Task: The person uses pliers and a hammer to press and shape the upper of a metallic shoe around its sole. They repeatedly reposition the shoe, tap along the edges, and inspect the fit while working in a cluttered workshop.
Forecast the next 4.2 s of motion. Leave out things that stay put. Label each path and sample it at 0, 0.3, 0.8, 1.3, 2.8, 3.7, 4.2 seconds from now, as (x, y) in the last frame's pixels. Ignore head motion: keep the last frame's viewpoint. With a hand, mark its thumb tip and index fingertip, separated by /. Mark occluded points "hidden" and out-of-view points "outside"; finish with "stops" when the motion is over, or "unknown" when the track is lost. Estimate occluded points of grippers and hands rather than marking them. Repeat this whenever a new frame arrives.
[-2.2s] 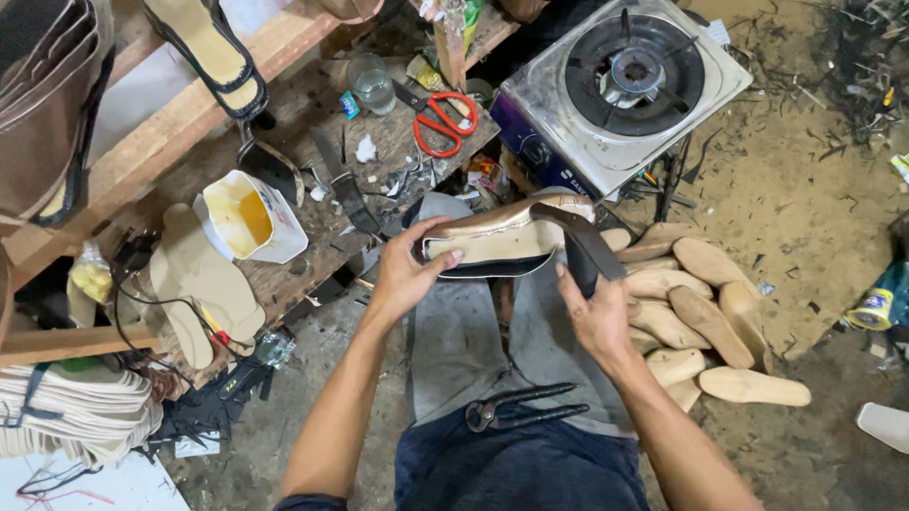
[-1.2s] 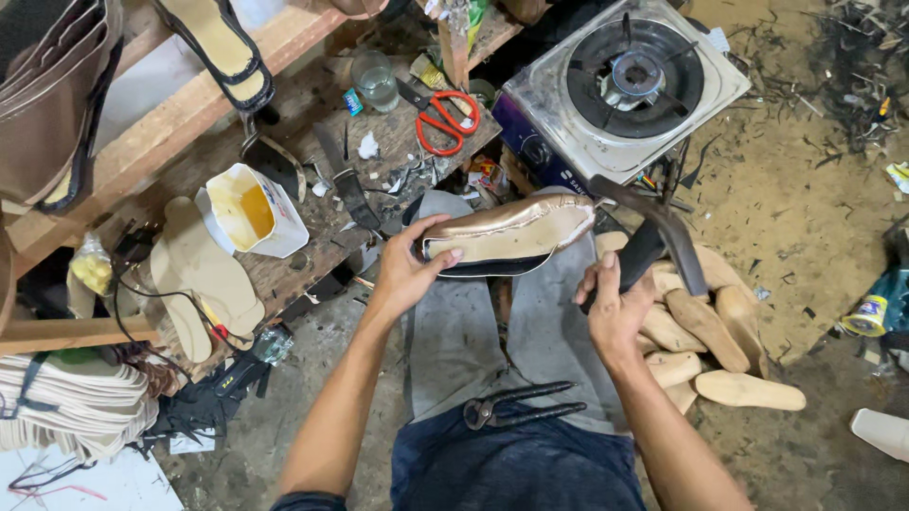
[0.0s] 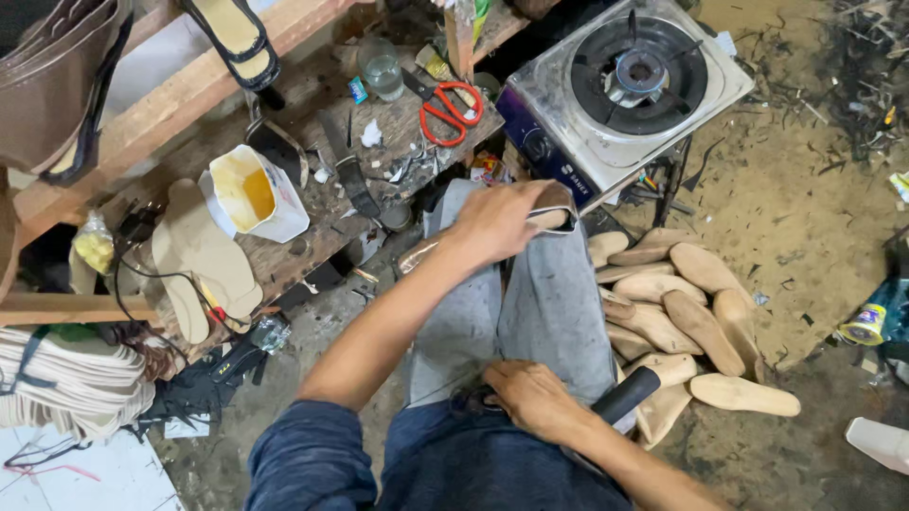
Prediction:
metallic bronze shoe on a wooden last: (497, 227) (514, 219) (509, 235) (510, 216) (515, 211) (503, 225) (503, 221)
black metal pliers: (487, 399) (526, 297) (530, 296) (515, 262) (547, 270) (504, 291) (495, 285)
left hand: (543, 227)/(553, 175) (490, 245)/(486, 209) (487, 272)/(493, 238) (476, 240)/(485, 207) (538, 207)/(540, 170) (466, 283)/(480, 238) (464, 279)/(481, 230)
right hand: (488, 398)/(490, 382) (536, 302)/(521, 294) (527, 315)/(525, 297) (508, 272)/(524, 267) (558, 287)/(562, 283) (490, 307)/(504, 301) (508, 311)/(508, 292)

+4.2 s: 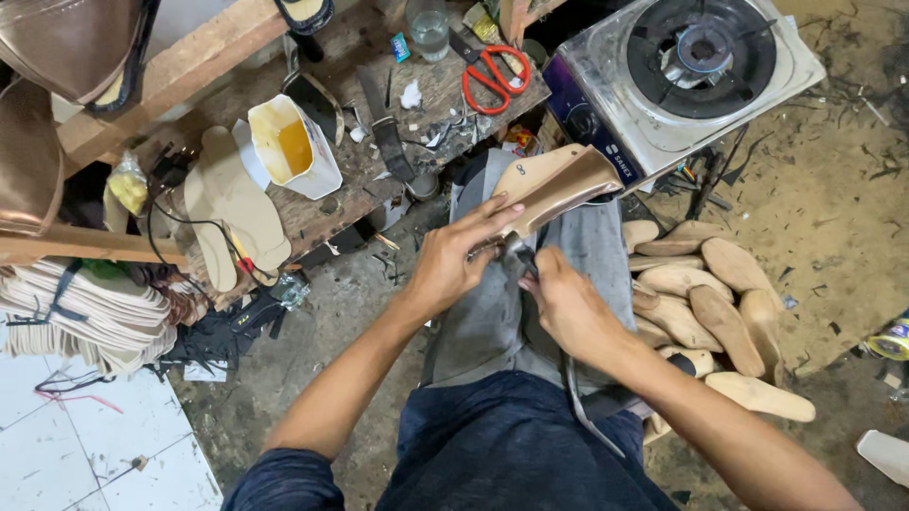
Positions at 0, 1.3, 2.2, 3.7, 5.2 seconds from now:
metallic bronze shoe on a wooden last: (543, 196) (542, 185) (541, 183) (555, 206) (568, 209)
black-handled cobbler's hammer: (608, 402) (608, 402) (608, 402) (685, 392) (579, 272)
black metal pliers: (525, 261) (528, 248) (533, 247) (536, 360) (536, 360)
left hand: (495, 252)/(520, 204) (502, 231)/(510, 179) (509, 225)/(511, 174) (504, 257)/(510, 207) (521, 255)/(523, 212)
right hand: (535, 289)/(538, 270) (554, 275)/(552, 257) (555, 268)/(558, 254) (698, 417)/(685, 379) (570, 290)/(576, 272)

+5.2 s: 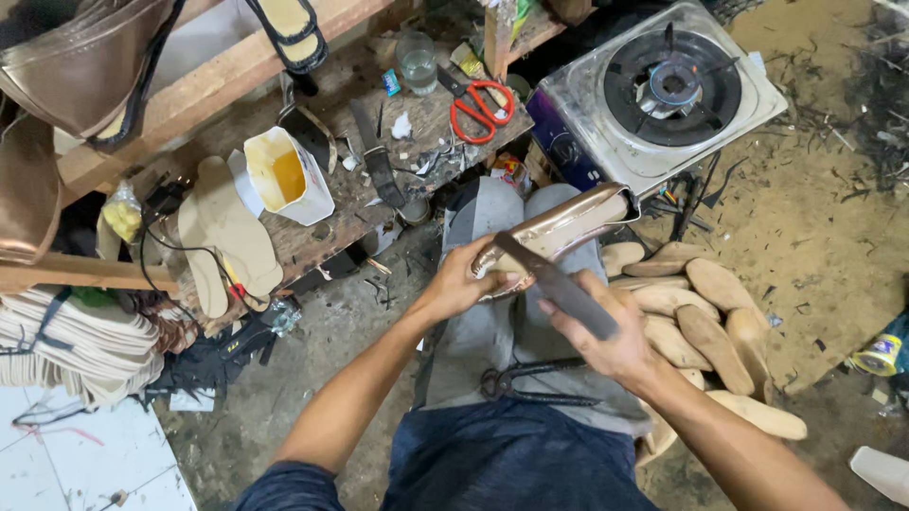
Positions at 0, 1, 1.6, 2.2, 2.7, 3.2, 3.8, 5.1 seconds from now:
metallic bronze shoe on a wooden last: (554, 233) (541, 239) (539, 241) (543, 240) (545, 237) (550, 252) (501, 235) (614, 262)
black-handled cobbler's hammer: (565, 294) (609, 272) (642, 245) (607, 295) (530, 307) (606, 423) (602, 413) (602, 413)
left hand: (510, 278)/(510, 236) (499, 280)/(504, 241) (503, 281)/(506, 243) (506, 282)/(508, 246) (498, 279)/(505, 241) (473, 267)/(517, 242) (463, 219)/(532, 227) (533, 208)/(537, 190)
right hand: (558, 311)/(563, 294) (588, 284)/(600, 279) (619, 264)/(627, 260) (569, 294)/(578, 291) (531, 320)/(544, 301) (644, 314)/(655, 295) (534, 327)/(547, 281) (655, 260)/(587, 249)

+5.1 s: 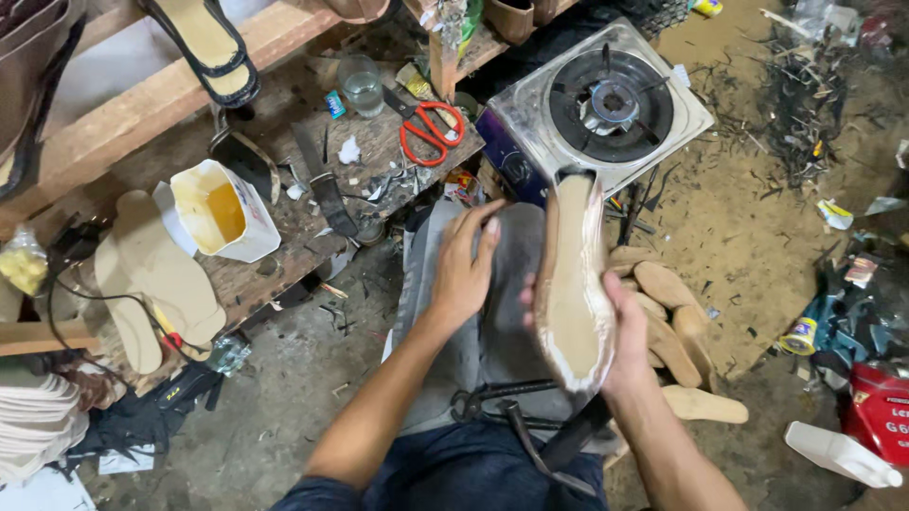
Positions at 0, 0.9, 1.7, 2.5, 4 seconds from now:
metallic bronze shoe on a wooden last: (574, 281) (662, 61) (670, 77) (485, 271) (483, 275)
left hand: (491, 231)/(494, 212) (459, 300)/(464, 276) (459, 299)/(465, 277) (451, 262)/(448, 230) (507, 266)/(471, 170)
right hand: (612, 279)/(546, 268) (633, 83)/(699, 41) (644, 119)/(714, 58) (505, 320)/(519, 240) (496, 405)/(499, 393)

